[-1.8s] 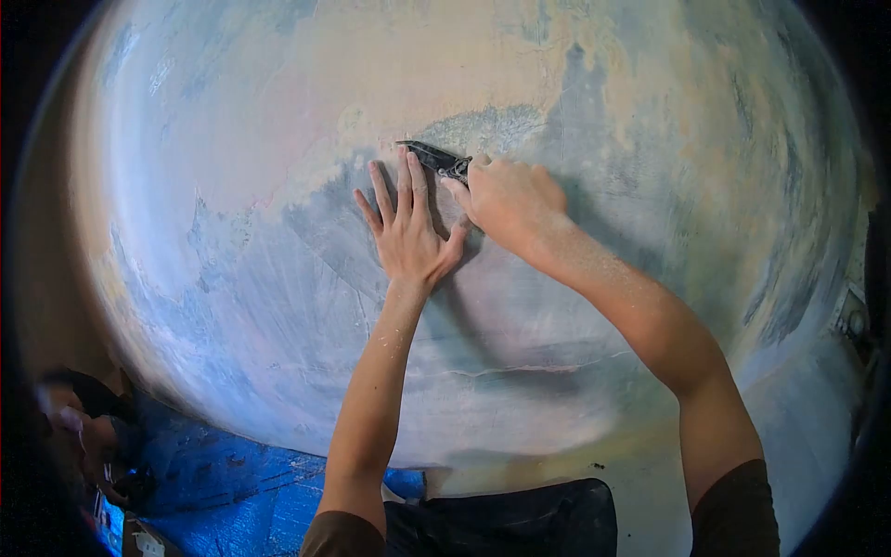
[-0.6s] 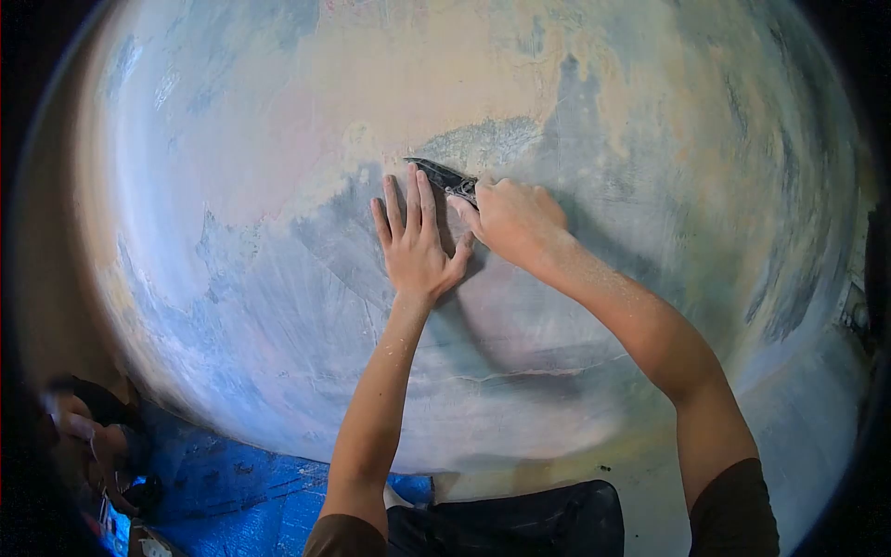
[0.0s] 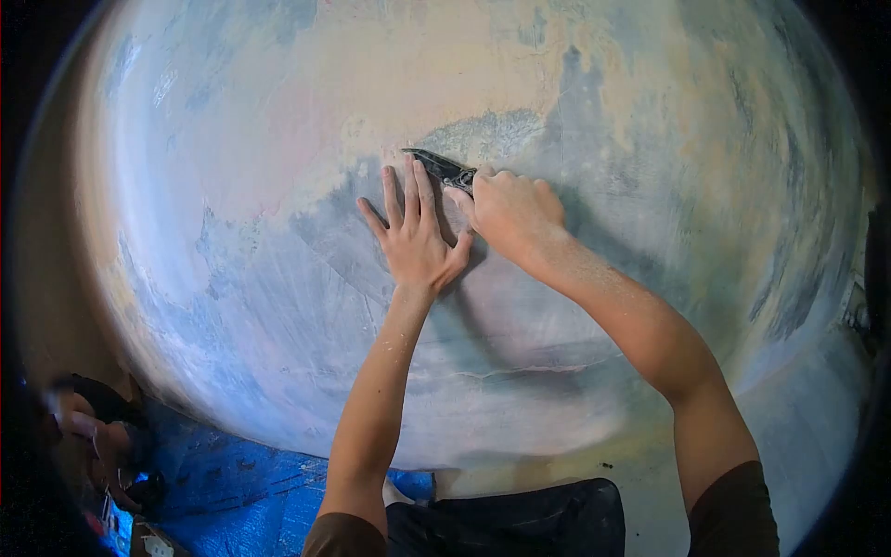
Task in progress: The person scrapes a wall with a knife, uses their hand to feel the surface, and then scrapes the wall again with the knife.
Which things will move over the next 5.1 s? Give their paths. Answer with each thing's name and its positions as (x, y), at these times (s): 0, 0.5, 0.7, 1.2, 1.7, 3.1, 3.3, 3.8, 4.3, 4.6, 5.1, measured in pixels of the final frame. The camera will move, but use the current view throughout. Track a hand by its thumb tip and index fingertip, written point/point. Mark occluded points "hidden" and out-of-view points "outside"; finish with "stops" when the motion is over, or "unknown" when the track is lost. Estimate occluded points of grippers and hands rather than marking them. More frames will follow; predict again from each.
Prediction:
black folding knife: (457, 174) (454, 180) (454, 182) (451, 182) (456, 186) (452, 181) (447, 179) (439, 161) (446, 182) (444, 176) (450, 180)
left hand: (470, 220)/(413, 163) (464, 221)/(415, 167) (464, 220)/(415, 166) (457, 214)/(410, 163) (458, 219)/(415, 166) (456, 214)/(413, 162) (453, 209)/(408, 157) (442, 200)/(398, 142) (443, 214)/(412, 161) (438, 212)/(407, 154) (447, 219)/(413, 160)
right hand: (452, 190)/(490, 193) (451, 198)/(486, 208) (447, 199)/(485, 208) (444, 197)/(481, 209) (449, 199)/(484, 213) (446, 197)/(480, 217) (440, 192)/(473, 215) (429, 174)/(461, 197) (441, 197)/(476, 217) (436, 189)/(468, 217) (443, 195)/(474, 224)

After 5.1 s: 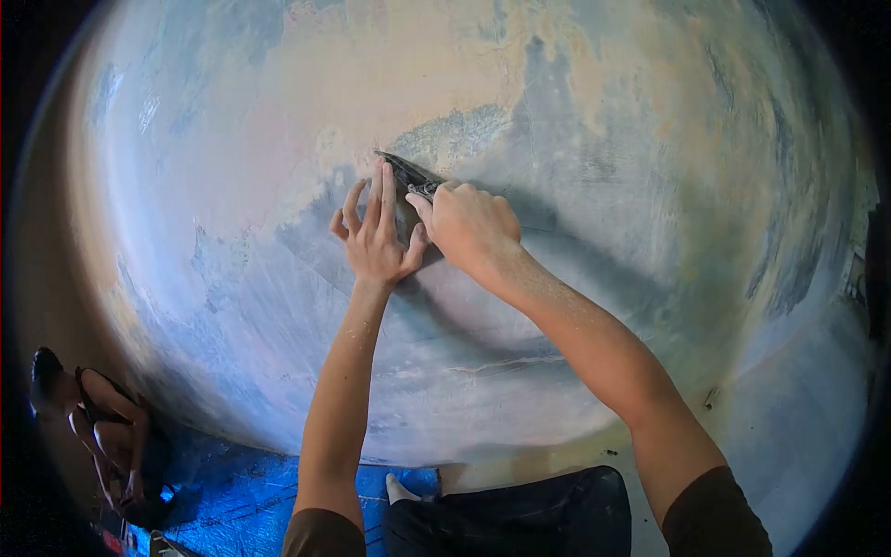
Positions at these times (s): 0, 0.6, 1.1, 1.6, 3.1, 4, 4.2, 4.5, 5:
black folding knife: (420, 182) (416, 180) (420, 179) (418, 181) (452, 204) (563, 456) (561, 457) (554, 460) (530, 454)
left hand: (422, 219)/(384, 166) (418, 213)/(379, 161) (419, 217)/(381, 162) (421, 212)/(382, 160) (411, 216)/(373, 164) (413, 200)/(383, 151) (409, 204)/(372, 158) (412, 253)/(371, 218) (417, 317)/(390, 270)
right hand: (413, 198)/(448, 223) (407, 195)/(440, 223) (410, 193)/(444, 218) (409, 193)/(444, 216) (448, 216)/(480, 239) (555, 468)/(566, 481) (554, 468)/(563, 482) (548, 470)/(558, 484) (527, 470)/(542, 481)

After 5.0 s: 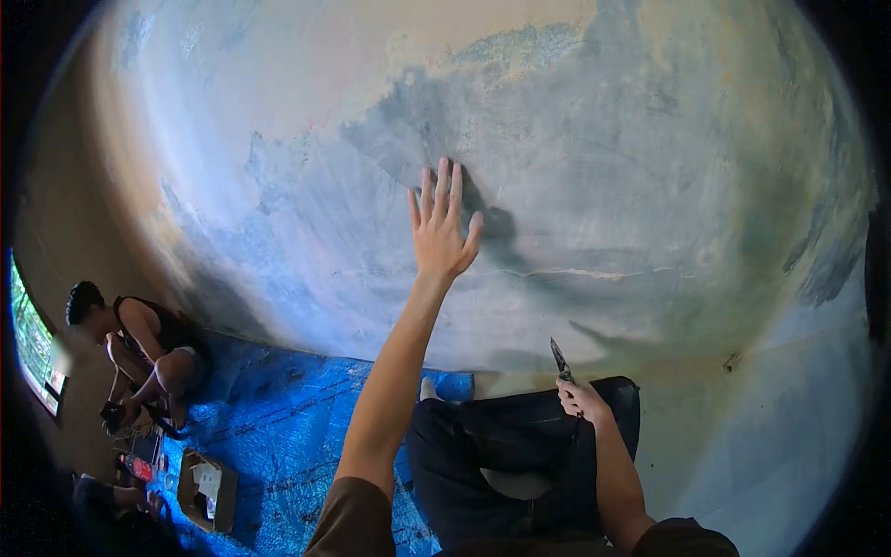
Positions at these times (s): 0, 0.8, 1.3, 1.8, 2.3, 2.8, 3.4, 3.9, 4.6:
black folding knife: (564, 369) (559, 383) (551, 382) (590, 352) (669, 142) (615, 66) (612, 59) (612, 58) (600, 70)
left hand: (478, 213)/(456, 167) (489, 298)/(493, 307) (477, 311)/(483, 321) (478, 312)/(484, 326) (508, 219)/(471, 183) (576, 57)/outside (574, 44)/outside unknown
right hand: (559, 385)/(570, 398) (553, 392)/(555, 399) (554, 375)/(553, 399) (592, 352)/(586, 374) (668, 153)/(672, 167) (614, 78)/(636, 87) (613, 73)/(637, 84) (614, 70)/(639, 87) (601, 83)/(624, 102)

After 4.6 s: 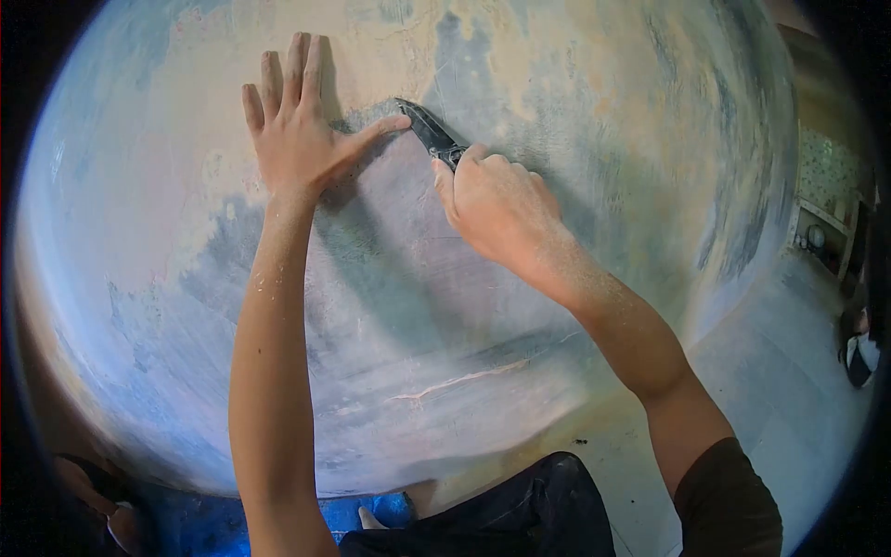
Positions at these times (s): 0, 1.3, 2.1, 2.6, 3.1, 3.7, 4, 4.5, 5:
black folding knife: (444, 148) (440, 162) (439, 128) (453, 129) (457, 127) (455, 138) stops
right hand: (447, 166)/(481, 179) (438, 182)/(471, 204) (436, 148)/(465, 174) (451, 145)/(484, 153) (458, 142)/(484, 142) (454, 151)/(487, 170) (449, 153)/(482, 174) stops

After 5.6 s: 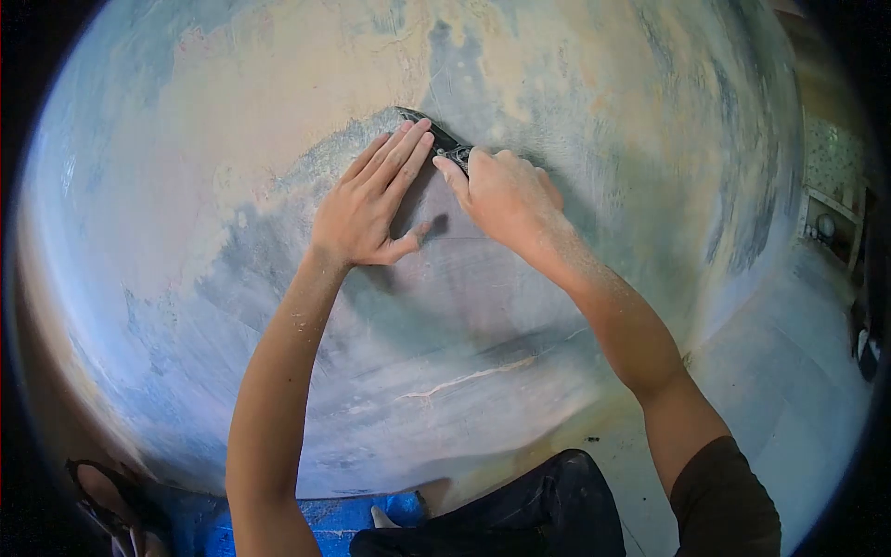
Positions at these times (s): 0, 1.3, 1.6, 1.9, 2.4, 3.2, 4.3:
black folding knife: (450, 148) (445, 147) (446, 148) (444, 152) (443, 150) (422, 120) (448, 159)
left hand: (430, 222)/(432, 133) (426, 216)/(425, 130) (423, 219)/(426, 132) (428, 222)/(424, 134) (427, 221)/(423, 134) (427, 199)/(408, 114) (419, 202)/(395, 119)
right hand: (446, 162)/(482, 185) (437, 163)/(474, 183) (439, 161)/(474, 185) (435, 165)/(472, 190) (438, 165)/(475, 187) (413, 138)/(448, 170) (446, 174)/(476, 201)

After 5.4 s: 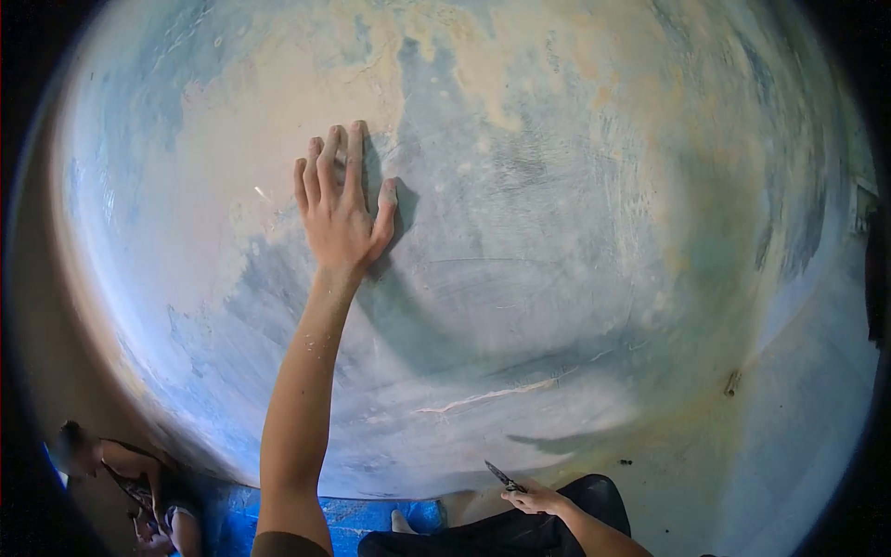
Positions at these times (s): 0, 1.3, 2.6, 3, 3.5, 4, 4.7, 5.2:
black folding knife: (511, 485) (393, 168) (387, 159) (388, 160) (374, 132) (387, 164) (371, 115) (389, 167)
left hand: (387, 179)/(360, 124) (342, 255)/(306, 207) (337, 213)/(298, 167) (333, 216)/(291, 173) unknown
right hand: (504, 499)/(509, 505) (395, 198)/(424, 191) (384, 188)/(423, 184) (387, 194)/(426, 180) (368, 156)/(408, 148) (386, 196)/(422, 190) (363, 140)/(400, 132) (383, 194)/(417, 187)

